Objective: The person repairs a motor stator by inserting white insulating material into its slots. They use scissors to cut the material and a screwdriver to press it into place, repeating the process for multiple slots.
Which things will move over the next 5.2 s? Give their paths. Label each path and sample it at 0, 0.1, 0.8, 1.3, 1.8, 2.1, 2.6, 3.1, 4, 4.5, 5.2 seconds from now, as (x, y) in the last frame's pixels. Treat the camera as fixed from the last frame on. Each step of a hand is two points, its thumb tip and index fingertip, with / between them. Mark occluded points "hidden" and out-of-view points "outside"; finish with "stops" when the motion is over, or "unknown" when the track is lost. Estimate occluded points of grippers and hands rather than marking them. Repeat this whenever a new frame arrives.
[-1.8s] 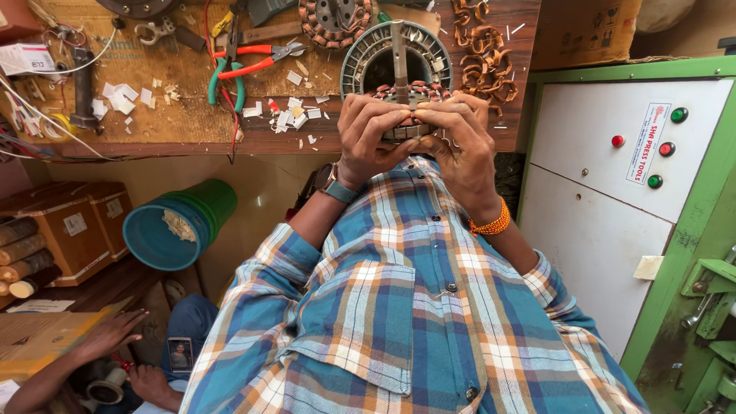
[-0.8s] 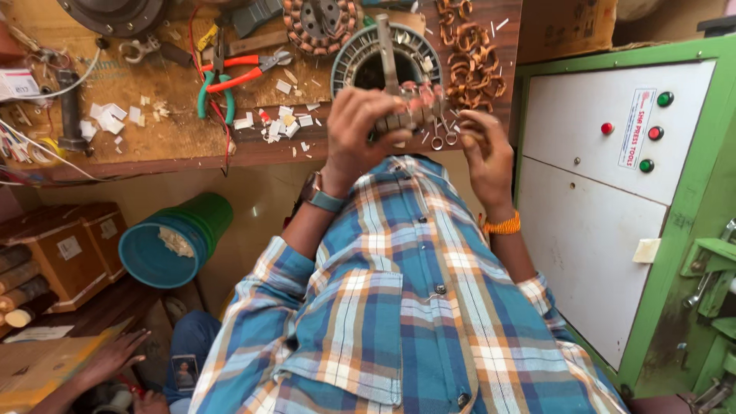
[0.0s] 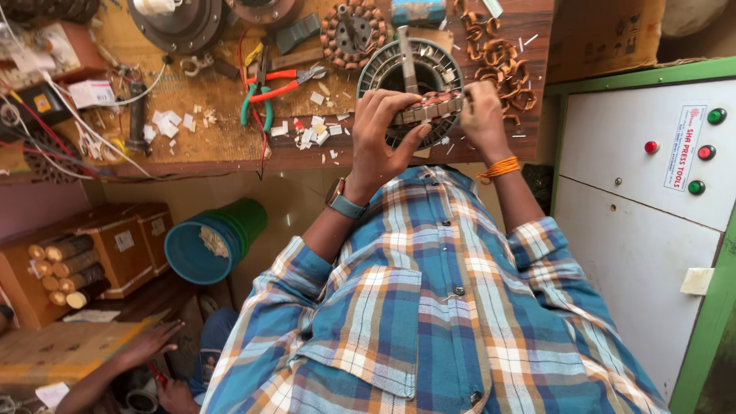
copper-wound stator with steel shaft: (423, 109) (424, 111) (426, 118) (432, 120) (429, 127) (433, 121) (424, 123) (424, 125) (424, 88) (420, 85) (418, 84)
steel scissors: (463, 120) (462, 122) (441, 152) (448, 159) (456, 181) (479, 175) (467, 142) (467, 150) (467, 161) (456, 134) (456, 134)
left hand: (426, 123)/(415, 99) (427, 126)/(416, 103) (433, 142)/(422, 115) (438, 149)/(431, 117) (442, 162)/(434, 142) (443, 137)/(432, 113) (437, 144)/(425, 113) (441, 140)/(422, 121) (418, 71)/(415, 58) (418, 91)/(423, 52) (426, 92)/(428, 54)
right hand: (461, 86)/(461, 82) (465, 88)/(466, 91) (445, 153)/(451, 151) (445, 160)/(453, 156) (448, 179)/(457, 178) (465, 165)/(477, 148) (438, 143)/(446, 112) (440, 137)/(444, 115) (436, 97)/(440, 109) (474, 54)/(481, 33) (453, 103)/(438, 76)

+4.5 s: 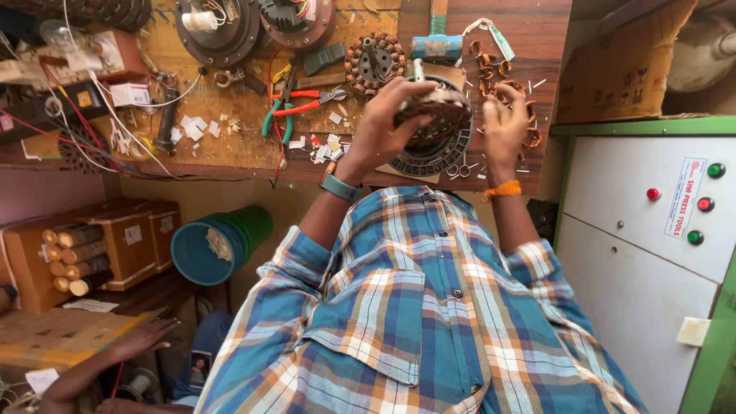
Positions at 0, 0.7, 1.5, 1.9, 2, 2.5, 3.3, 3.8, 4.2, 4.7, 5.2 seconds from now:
small white insulation piece: hidden hidden hidden hidden hidden hidden hidden hidden (407, 197) (427, 214) (429, 219)
left hand: (430, 121)/(437, 86) (437, 122)/(442, 88) outside unknown
right hand: (485, 91)/(493, 73) (461, 134)/(449, 109) unknown

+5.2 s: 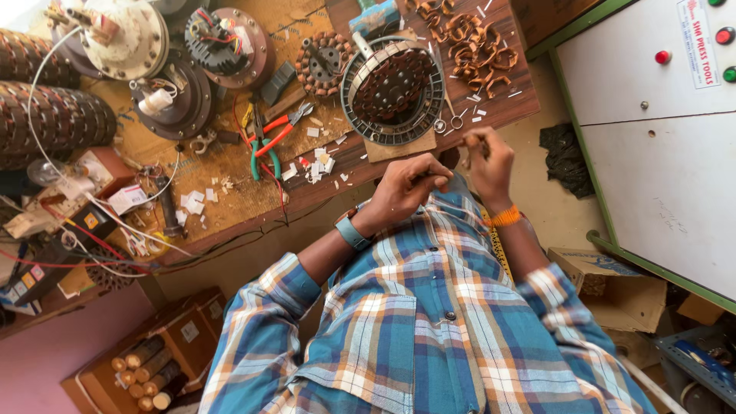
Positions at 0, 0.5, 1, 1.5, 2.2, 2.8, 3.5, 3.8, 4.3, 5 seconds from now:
steel scissors: (449, 108) (456, 129) (477, 164) (443, 159) (444, 155) (528, 75) (549, 17) (534, 0) (443, 124) (447, 117)
small white insulation piece: (443, 181) (405, 143) (417, 114) (415, 121) (411, 113) (429, 95) (467, 96) (464, 91) (405, 81) (394, 77)
left hand: (443, 179)/(447, 178) (402, 144)/(409, 135) (409, 110)/(413, 107) (410, 114)/(412, 117) (404, 103)/(407, 109) (418, 98)/(426, 94) (467, 104)/(455, 82) (459, 101)/(457, 73) (397, 76)/(397, 72) (382, 71)/(386, 70)
right hand: (458, 129)/(462, 127) (458, 141)/(470, 96) (469, 211)/(456, 177) (458, 225)/(430, 194) (466, 207)/(445, 194) (440, 102)/(447, 79) (475, 89)/(484, 77) (477, 97)/(469, 84) (463, 182)/(434, 162) (478, 175)/(463, 168)

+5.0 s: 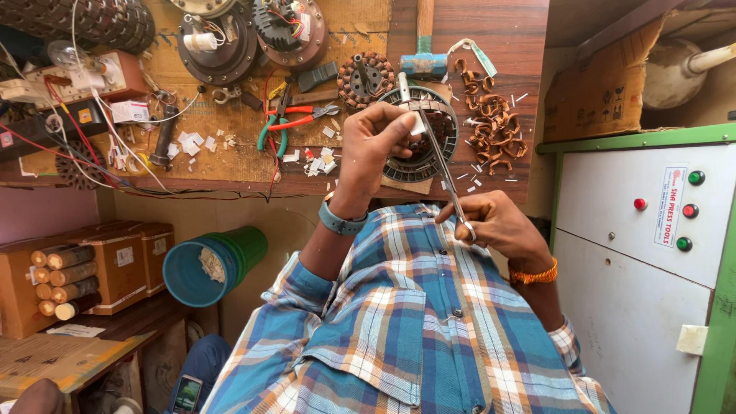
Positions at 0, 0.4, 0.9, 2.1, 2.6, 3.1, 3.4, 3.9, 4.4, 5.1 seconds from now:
steel scissors: (446, 175) (466, 166) (435, 178) (448, 183) stops
small white insulation piece: (417, 123) (417, 117) (419, 133) (414, 157) (430, 173) (440, 171) (439, 167) (437, 158) (446, 161) (444, 164)
left hand: (410, 114)/(414, 114) (412, 122)/(408, 105) (410, 129)/(415, 122) (407, 155)/(411, 150) (423, 172)/(424, 172) (436, 170)/(439, 170) (434, 167)/(435, 168) (432, 169)/(431, 156) (440, 169)/(441, 160) (440, 167)/(439, 166)
right hand: (450, 235)/(441, 222) (444, 230)/(435, 196) (432, 248)/(420, 211) (451, 192)/(447, 186) (433, 176)/(432, 165) (442, 177)/(446, 169) (442, 168)/(445, 161) (440, 153)/(441, 154) (449, 163)/(453, 155) (447, 174)/(450, 164)

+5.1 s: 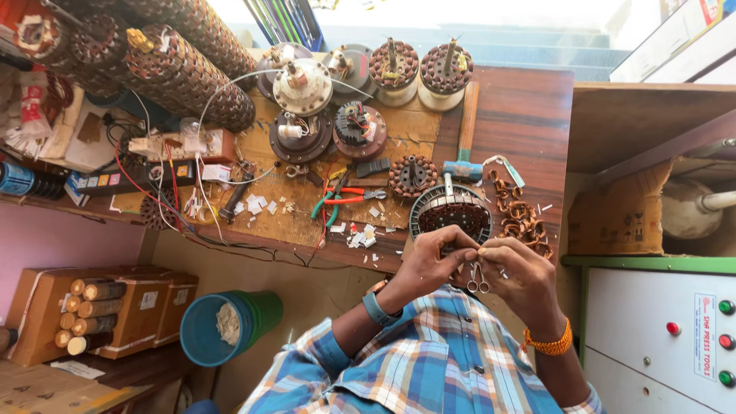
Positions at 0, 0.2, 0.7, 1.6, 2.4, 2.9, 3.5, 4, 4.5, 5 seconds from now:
small white insulation piece: (478, 251) (477, 252) (474, 255) (473, 275) (479, 212) (473, 211) (479, 212) (473, 215) stops
left hand: (475, 253)/(473, 252) (476, 252)/(474, 249) (469, 262)/(468, 254) (468, 282)/(468, 267) (453, 220)/(456, 185) (465, 225)/(471, 199) (462, 223)/(468, 194) (467, 227)/(476, 201) (470, 226)/(478, 201) (461, 215)/(468, 207)
right hand: (480, 260)/(484, 252) (481, 259)/(485, 252) (480, 258)/(480, 251) (483, 273)/(481, 271) (480, 211)/(484, 206) (479, 214)/(478, 207) (482, 214)/(488, 207) (480, 217)/(482, 212) stops

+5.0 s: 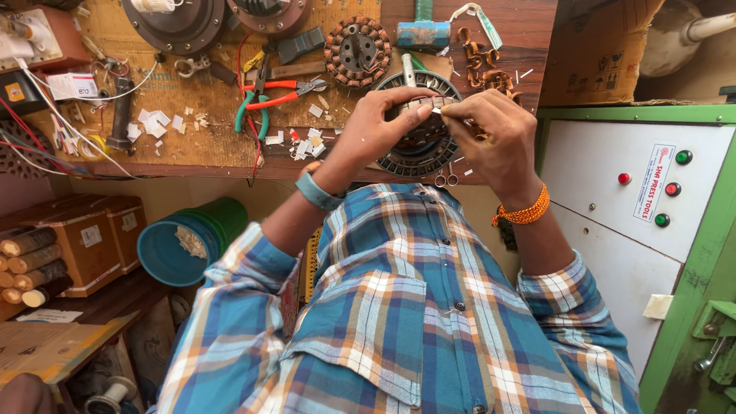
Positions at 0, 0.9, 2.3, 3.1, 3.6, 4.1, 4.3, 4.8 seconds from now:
copper-wound stator with steel shaft: (419, 115) (429, 114) (441, 104) (426, 144) (426, 147) (421, 142) (415, 134) (397, 111)
left hand: (427, 110)/(433, 93) (435, 121)/(439, 97) (447, 113)/(448, 91) (445, 170)/(430, 146) (444, 173)/(425, 155) (431, 166)/(418, 140) (417, 154)/(413, 126) (289, 114)/(290, 111)
right hand: (444, 116)/(447, 108) (446, 126)/(444, 115) (451, 108)/(456, 94) (438, 170)/(447, 138) (436, 171)/(444, 145) (479, 155)/(473, 146) (471, 157)/(464, 152) (466, 137)/(460, 132)

